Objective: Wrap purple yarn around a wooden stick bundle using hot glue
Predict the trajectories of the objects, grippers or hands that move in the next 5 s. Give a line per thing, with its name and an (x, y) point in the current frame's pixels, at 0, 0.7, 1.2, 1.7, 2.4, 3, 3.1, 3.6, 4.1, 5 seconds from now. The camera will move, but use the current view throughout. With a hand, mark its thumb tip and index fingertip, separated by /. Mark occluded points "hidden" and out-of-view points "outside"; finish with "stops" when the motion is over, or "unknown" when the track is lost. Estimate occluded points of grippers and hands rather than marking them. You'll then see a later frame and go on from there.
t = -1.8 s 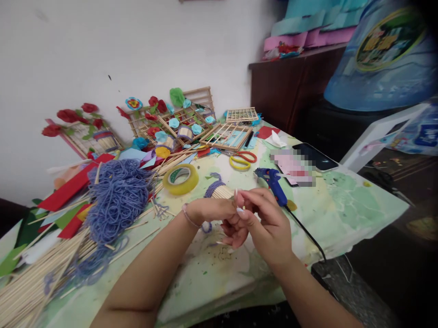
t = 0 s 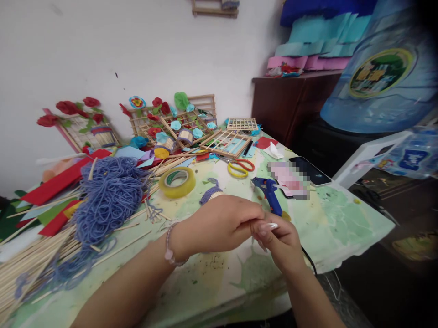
left hand: (268, 225)/(251, 235) (221, 166)/(216, 183) (251, 199)/(245, 204) (252, 205)/(254, 206) (247, 200)/(248, 204) (268, 224)/(252, 233) (277, 242)/(260, 262) (252, 203)/(241, 218) (262, 259)/(272, 275) (201, 193)/(204, 190)
right hand: (256, 225)/(258, 242) (268, 208)/(267, 234) (260, 206)/(264, 235) (253, 206)/(270, 249) (265, 199)/(263, 219) (272, 249)/(267, 208) (268, 258)/(272, 206) (275, 232)/(287, 217) (280, 211)/(282, 209) (263, 204)/(272, 194)

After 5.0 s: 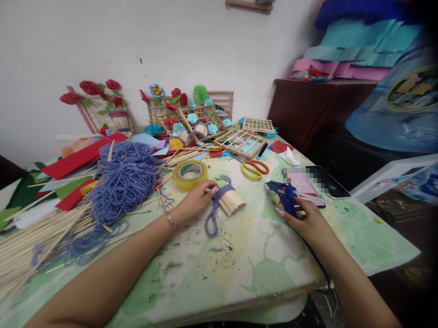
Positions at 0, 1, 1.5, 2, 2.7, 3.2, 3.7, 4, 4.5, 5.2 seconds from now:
wooden stick bundle: (229, 200) (232, 203) (235, 203) (235, 203) (235, 202) (235, 203) (228, 205) (230, 206) (234, 209) (235, 211)
braided purple yarn strand: (215, 206) (222, 213) (224, 211) (225, 211) (225, 211) (225, 211) (215, 209) (216, 209) (220, 209) (223, 211)
blue hot glue gun: (285, 195) (267, 228) (255, 227) (253, 228) (255, 224) (256, 225) (260, 191) (252, 184) (255, 199) (258, 206)
left hand: (216, 189)/(218, 187) (227, 196)/(224, 200) (228, 196)/(225, 202) (228, 197)/(225, 203) (228, 196)/(225, 203) (228, 197)/(225, 203) (223, 191)/(222, 197) (223, 191)/(222, 200) (226, 192)/(225, 200) (228, 195)/(228, 201)
right hand: (278, 209)/(287, 200) (264, 234)/(264, 232) (257, 236)/(260, 239) (255, 237)/(258, 238) (256, 232)/(259, 237) (257, 233)/(261, 238) (260, 203)/(263, 204) (252, 195)/(256, 196) (262, 211)/(259, 207) (267, 215)/(265, 211)

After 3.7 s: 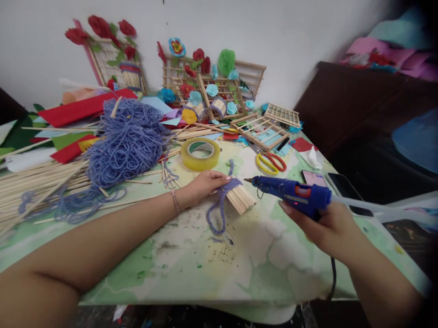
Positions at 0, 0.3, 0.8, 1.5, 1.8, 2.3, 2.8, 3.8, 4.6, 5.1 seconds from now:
wooden stick bundle: (237, 196) (240, 199) (243, 202) stops
braided purple yarn strand: (222, 198) (224, 198) (229, 200) (231, 202) stops
blue hot glue gun: (294, 193) (285, 184) (289, 208) (293, 219) (293, 219) (297, 218) (296, 211) (295, 208) stops
left hand: (236, 180)/(232, 186) (236, 180)/(232, 189) (239, 182)/(235, 190) (241, 185)/(238, 192) stops
right hand: (281, 205)/(283, 206) (271, 193)/(274, 195) (277, 212)/(275, 207) (283, 218)/(280, 214) (283, 219)/(286, 218) (286, 220)/(289, 216) (289, 216)/(291, 213) (286, 211)/(286, 209) (285, 215)/(284, 212) (283, 211)/(287, 211)

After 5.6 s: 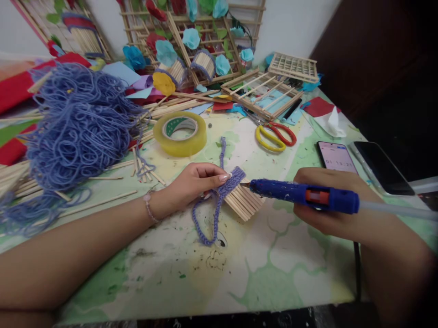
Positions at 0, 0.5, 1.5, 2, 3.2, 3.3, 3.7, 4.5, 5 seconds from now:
wooden stick bundle: (241, 196) (241, 196) (242, 201) (243, 203) (244, 203) (244, 203) (246, 203) stops
braided purple yarn strand: (220, 196) (221, 196) (221, 203) stops
blue hot glue gun: (305, 195) (307, 190) (305, 193) (304, 194) (308, 194) (309, 193) (308, 190) (310, 187) (313, 186)
left hand: (230, 178)/(227, 182) (229, 178)/(228, 182) (235, 186)/(233, 188) (235, 187)/(232, 189) (235, 190)/(230, 191) stops

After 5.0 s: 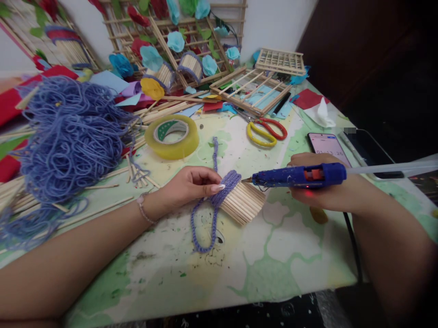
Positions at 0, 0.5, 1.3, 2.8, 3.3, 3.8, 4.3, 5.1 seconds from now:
wooden stick bundle: (242, 199) (241, 199) (242, 199) (220, 162) (224, 163) (222, 164) (220, 171) (222, 176)
braided purple yarn strand: (216, 201) (217, 202) (217, 202) (203, 182) (205, 186) (207, 190) stops
blue hot glue gun: (300, 177) (299, 176) (301, 174) (288, 153) (315, 190) stops
left hand: (225, 190)/(222, 186) (225, 189)/(222, 186) (225, 190)/(222, 186) (200, 148)/(206, 153) (196, 151)/(196, 157) (200, 154)/(193, 158) (202, 155)/(196, 160) (203, 158)/(206, 164)
right hand: (294, 189)/(310, 188) (288, 189)/(301, 188) (292, 187)/(302, 185) (283, 168)/(290, 159) (221, 238)/(225, 206) (205, 223)/(216, 231) (224, 213)/(236, 225) (226, 198)/(248, 186)

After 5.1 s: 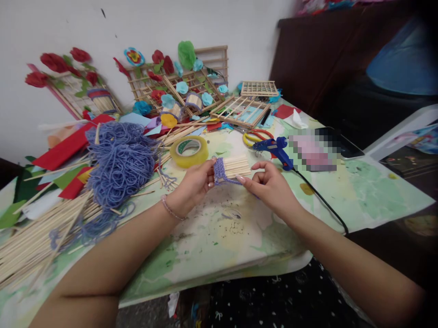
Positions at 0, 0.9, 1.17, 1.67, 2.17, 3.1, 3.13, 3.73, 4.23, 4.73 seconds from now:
wooden stick bundle: (233, 169) (232, 163) (230, 162) (234, 164) (236, 166) (240, 181) (241, 182) (247, 189) (251, 195) (253, 197)
braided purple yarn strand: (224, 178) (233, 176) (229, 174) (231, 174) (229, 173) (232, 180) (233, 180) (236, 183) (239, 187) (240, 189)
left hand: (218, 158)/(221, 162) (225, 166)/(222, 166) (220, 164)/(218, 164) (224, 170)/(224, 168) (229, 175)/(225, 170) (236, 188)/(238, 181) (236, 188)/(239, 181) unknown
right hand: (238, 178)/(251, 172) (243, 179)/(249, 185) (242, 185)/(251, 194) (240, 187)/(246, 195) (235, 193)/(242, 200) (246, 172)/(244, 177) (246, 172)/(244, 177) (245, 172)/(244, 175) (250, 170)/(255, 174) (253, 171)/(257, 172)

